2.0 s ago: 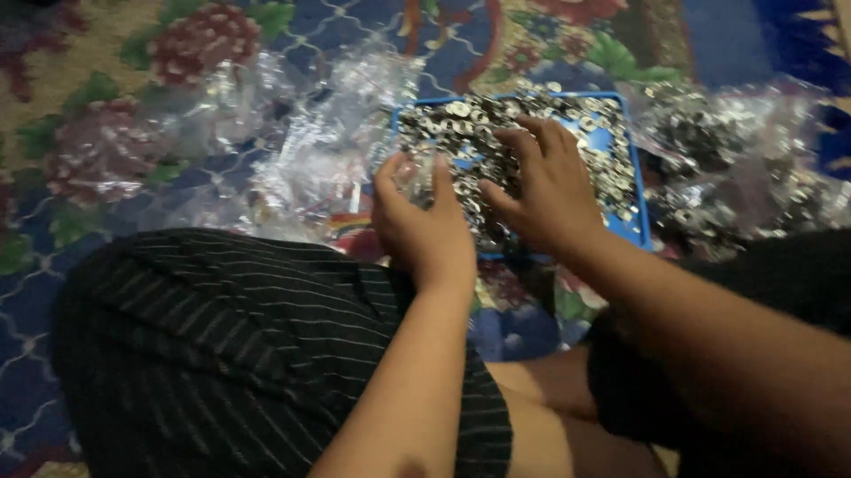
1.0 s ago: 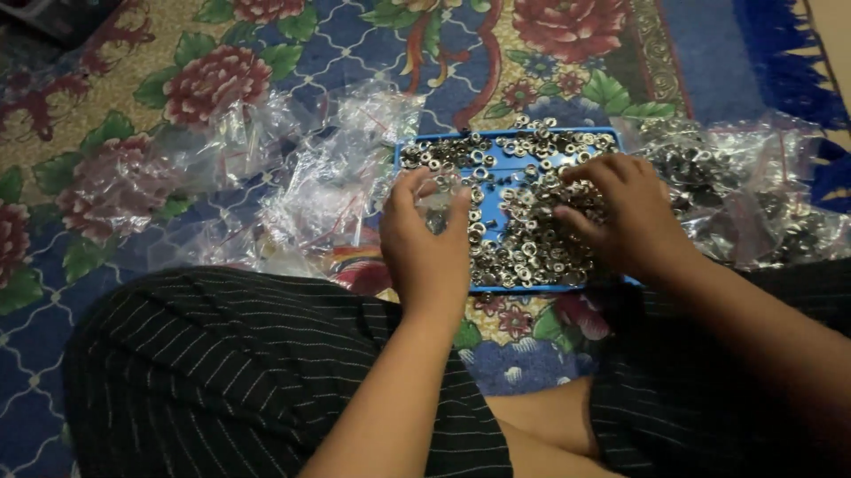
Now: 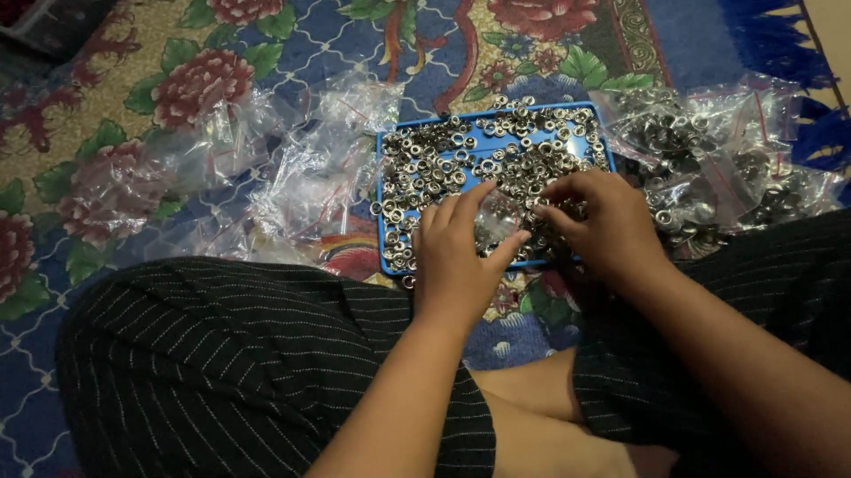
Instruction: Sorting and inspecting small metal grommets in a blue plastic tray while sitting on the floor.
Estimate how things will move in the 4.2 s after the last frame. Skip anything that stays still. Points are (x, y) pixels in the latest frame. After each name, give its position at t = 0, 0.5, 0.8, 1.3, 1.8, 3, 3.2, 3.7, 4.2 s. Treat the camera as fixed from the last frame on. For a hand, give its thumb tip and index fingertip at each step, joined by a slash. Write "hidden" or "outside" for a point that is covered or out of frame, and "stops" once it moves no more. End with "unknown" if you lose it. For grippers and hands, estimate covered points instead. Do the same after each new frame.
right hand: (547, 217)/(548, 200) (541, 199)/(544, 188) (526, 222)/(518, 211) (539, 237)/(534, 219) (546, 227)/(550, 218) (531, 233)/(539, 223) (530, 226)/(540, 220) (546, 210)/(550, 205) (535, 214)/(532, 201)

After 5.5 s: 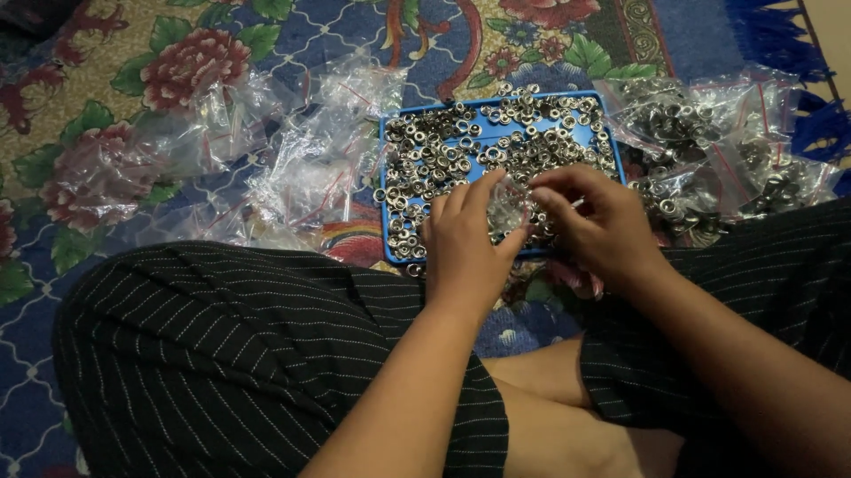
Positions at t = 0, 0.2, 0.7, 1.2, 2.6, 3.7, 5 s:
right hand: (536, 195)/(535, 183) (545, 212)/(551, 193) (545, 221)/(545, 205) (539, 200)/(542, 195) (534, 212)/(536, 195) (536, 219)/(535, 209) (534, 222)/(535, 207)

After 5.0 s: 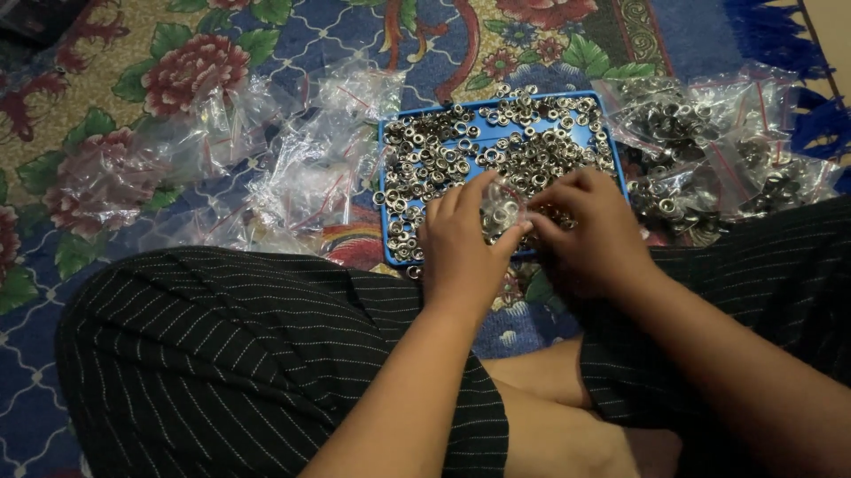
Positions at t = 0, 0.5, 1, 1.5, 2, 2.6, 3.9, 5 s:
small clear zip bag of grommets: (501, 210) (478, 194) (490, 192) (503, 198) (459, 192) (499, 204) (509, 185) (510, 212)
left hand: (526, 231)/(492, 178) (506, 197)/(469, 165) (509, 203)/(474, 157) (511, 215)/(484, 167) (475, 196)/(455, 173) (514, 222)/(489, 180) (474, 205)/(467, 189) (527, 243)/(512, 178)
right hand: (532, 221)/(533, 207) (525, 225)/(529, 214) (545, 186)/(542, 180) (551, 179)/(542, 176) (518, 231)/(520, 210) (537, 193)/(541, 188) (543, 178)/(536, 178) (538, 188)/(522, 201)

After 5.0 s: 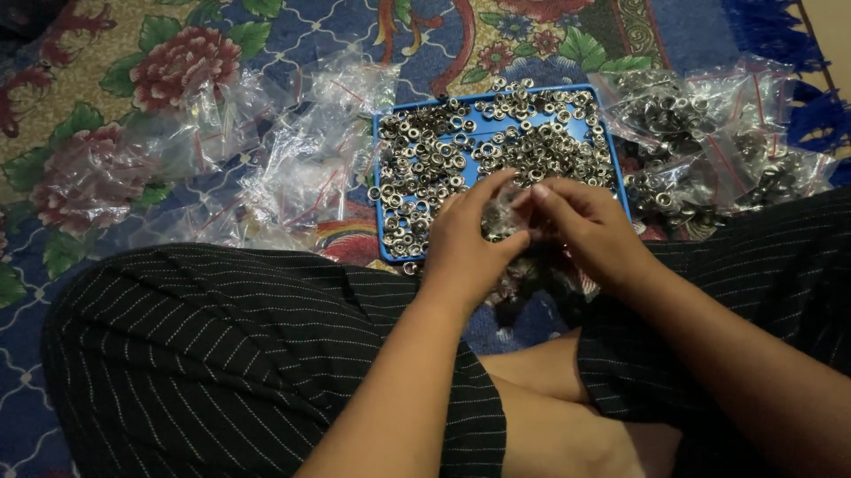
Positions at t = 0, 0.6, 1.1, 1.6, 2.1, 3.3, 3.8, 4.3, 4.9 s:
small clear zip bag of grommets: (505, 212) (498, 210) (501, 213) (503, 213) (484, 192) (502, 216) stops
left hand: (522, 243)/(508, 178) (533, 234)/(498, 182) (536, 238)/(497, 185) (526, 239)/(498, 188) (524, 197)/(475, 152) (522, 244)/(497, 188) (523, 238)/(501, 183) stops
right hand: (534, 189)/(518, 201) (527, 225)/(535, 211) (533, 228)/(537, 217) (532, 197)/(537, 188) (528, 221)/(527, 207) (533, 225)/(529, 219) (530, 194)/(526, 183) (535, 224)/(535, 198) (528, 201)/(546, 193)

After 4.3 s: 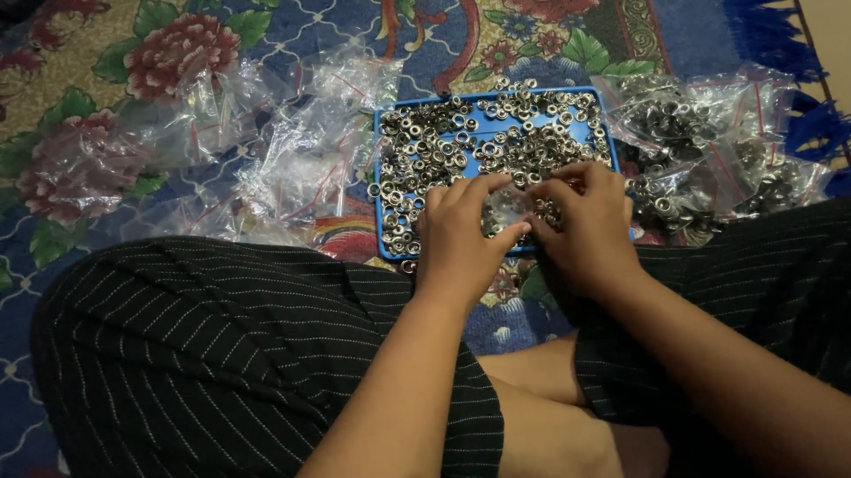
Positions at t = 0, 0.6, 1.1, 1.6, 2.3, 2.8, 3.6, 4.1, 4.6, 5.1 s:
small clear zip bag of grommets: (504, 211) (506, 212) (508, 212) (506, 211) (509, 215) (506, 218) (503, 212) (503, 215) (465, 173) (516, 207)
left hand: (524, 233)/(506, 183) (523, 237)/(507, 184) (526, 236)/(507, 187) (526, 233)/(507, 189) (527, 234)/(504, 192) (516, 236)/(505, 195) (523, 225)/(499, 189) (527, 232)/(502, 191) (492, 172)/(452, 143) (521, 235)/(507, 178)
right hand: (534, 222)/(535, 197) (528, 200)/(547, 192) (536, 198)/(551, 194) (537, 216)/(541, 210) (537, 205)/(548, 198) (535, 200)/(537, 199) (548, 204)/(554, 204) (550, 195)/(548, 190) (537, 236)/(542, 225) (547, 205)/(553, 202)

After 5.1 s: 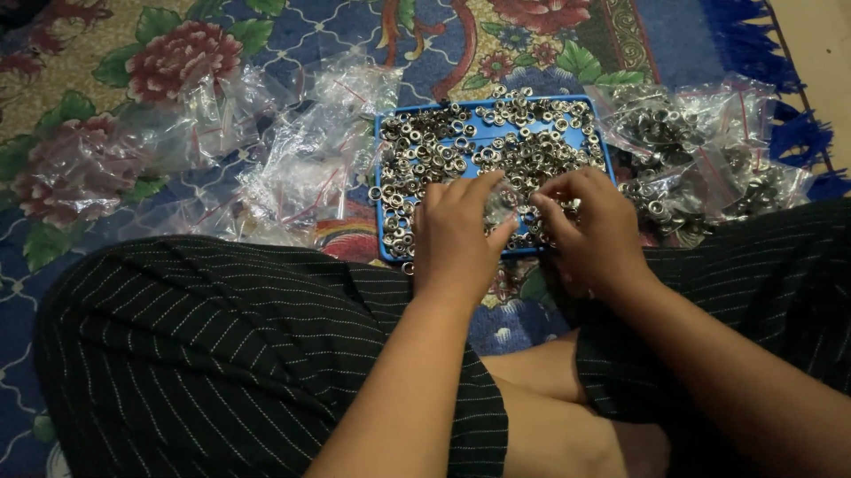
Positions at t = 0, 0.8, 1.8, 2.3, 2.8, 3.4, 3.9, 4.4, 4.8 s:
small clear zip bag of grommets: (505, 206) (498, 215) (500, 214) (499, 215) (441, 173) (503, 213) (500, 208) (503, 208) (489, 193)
left hand: (511, 233)/(497, 177) (513, 236)/(492, 197) (510, 237)/(494, 190) (505, 241)/(499, 188) (464, 181)/(431, 152) (493, 238)/(490, 197) (504, 234)/(500, 193) (508, 230)/(505, 190) (508, 211)/(492, 179)
right hand: (535, 203)/(541, 200) (517, 234)/(519, 216) (523, 219)/(528, 205) (515, 219)/(515, 201) (535, 204)/(542, 192) (518, 212)/(525, 207) (520, 207)/(525, 202) (528, 203)/(538, 190) (520, 226)/(528, 213)

